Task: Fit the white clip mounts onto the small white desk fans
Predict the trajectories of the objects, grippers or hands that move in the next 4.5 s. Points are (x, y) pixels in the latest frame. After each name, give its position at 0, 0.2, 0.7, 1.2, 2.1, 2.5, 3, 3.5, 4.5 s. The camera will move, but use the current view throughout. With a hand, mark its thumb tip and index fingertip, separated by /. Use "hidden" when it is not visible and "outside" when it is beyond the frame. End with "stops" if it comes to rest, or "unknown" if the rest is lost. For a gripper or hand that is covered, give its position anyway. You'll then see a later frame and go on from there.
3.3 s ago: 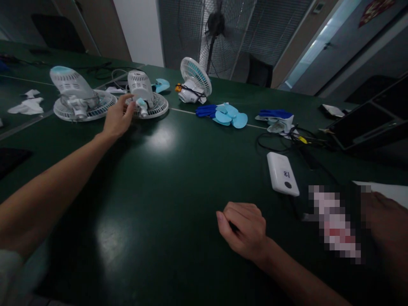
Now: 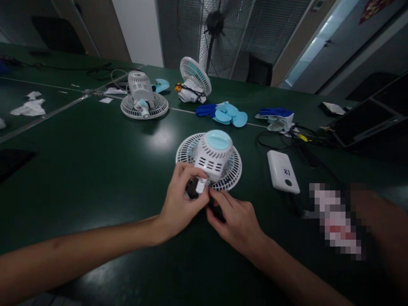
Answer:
small white desk fan with light blue cap: (211, 158) (227, 165) (227, 163) (227, 163) (227, 163) (227, 163) (227, 163) (228, 163) (224, 165)
white plastic clip mount bracket: (170, 207) (200, 220) (194, 225) (187, 201) (187, 193) (188, 187) (201, 188) (209, 195) (206, 205)
white screw knob: (155, 186) (171, 192) (214, 206) (242, 196) (227, 194) (222, 195) (226, 191) (224, 194) (219, 200)
left hand: (204, 187)/(212, 167) (214, 190)/(225, 170) (190, 228)/(211, 230) (197, 211)/(203, 195) (194, 198)/(203, 179) (195, 191)/(196, 173) (199, 202)/(206, 176) (200, 209)/(213, 184) (203, 225)/(211, 189)
right hand: (210, 207)/(206, 197) (211, 209)/(211, 203) (213, 213)/(212, 203) (240, 199)/(243, 188) (228, 199)/(227, 188) (223, 200)/(222, 189) (225, 197)/(226, 185) (225, 201)/(224, 190) (222, 204)/(222, 199)

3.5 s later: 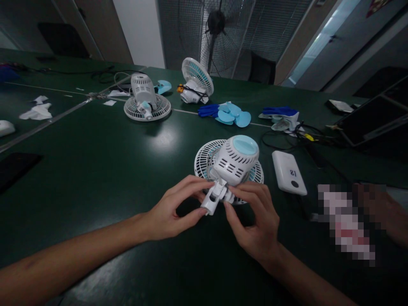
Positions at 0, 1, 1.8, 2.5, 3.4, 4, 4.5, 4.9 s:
small white desk fan with light blue cap: (233, 165) (228, 167) (224, 169) stops
white plastic clip mount bracket: (214, 198) (211, 208) (210, 209) stops
white screw knob: (229, 196) (224, 203) (222, 206) stops
left hand: (205, 212)/(217, 187) (208, 228)/(216, 192) (212, 215)/(223, 200) (218, 216)/(225, 203) stops
right hand: (230, 203)/(229, 192) (227, 207)/(226, 202) (226, 208)/(227, 204) (228, 212)/(228, 205) (227, 214)/(226, 209) (229, 217)/(226, 204) (227, 215)/(226, 208) (226, 207)/(228, 221)

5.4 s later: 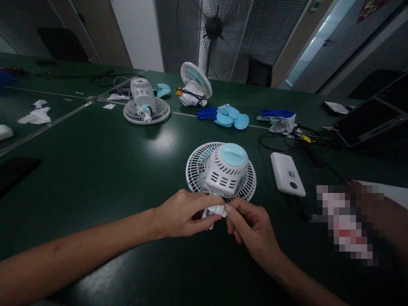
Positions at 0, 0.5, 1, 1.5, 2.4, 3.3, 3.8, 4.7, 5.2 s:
right hand: (225, 209)/(227, 223) (228, 216)/(226, 211) (225, 211)/(228, 223) (228, 218)/(226, 204) (228, 218)/(226, 206) (226, 207)/(229, 227) (227, 216)/(225, 209) (229, 218)/(228, 209) (226, 214)/(225, 206)

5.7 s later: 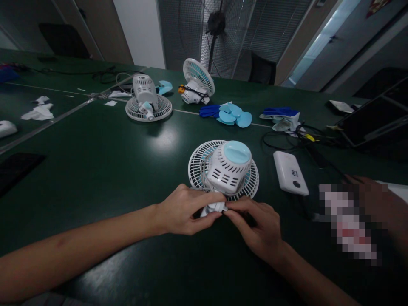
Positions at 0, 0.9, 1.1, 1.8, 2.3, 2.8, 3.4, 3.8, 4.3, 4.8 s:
right hand: (228, 212)/(227, 211) (229, 218)/(227, 206) (229, 216)/(227, 207) (227, 209)/(228, 222) (229, 218)/(227, 210) (228, 213)/(227, 208) (226, 206)/(228, 221) (228, 216)/(227, 208) (227, 211)/(225, 211) (227, 209)/(226, 212)

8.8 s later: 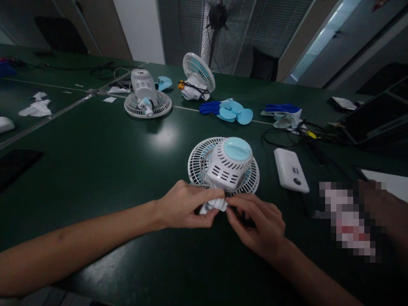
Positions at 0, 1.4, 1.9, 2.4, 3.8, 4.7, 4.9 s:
right hand: (230, 209)/(226, 203) (225, 204)/(228, 217) (227, 212)/(225, 201) (225, 208)/(226, 204) (225, 203)/(228, 221) (224, 202)/(225, 222) (226, 210)/(224, 210)

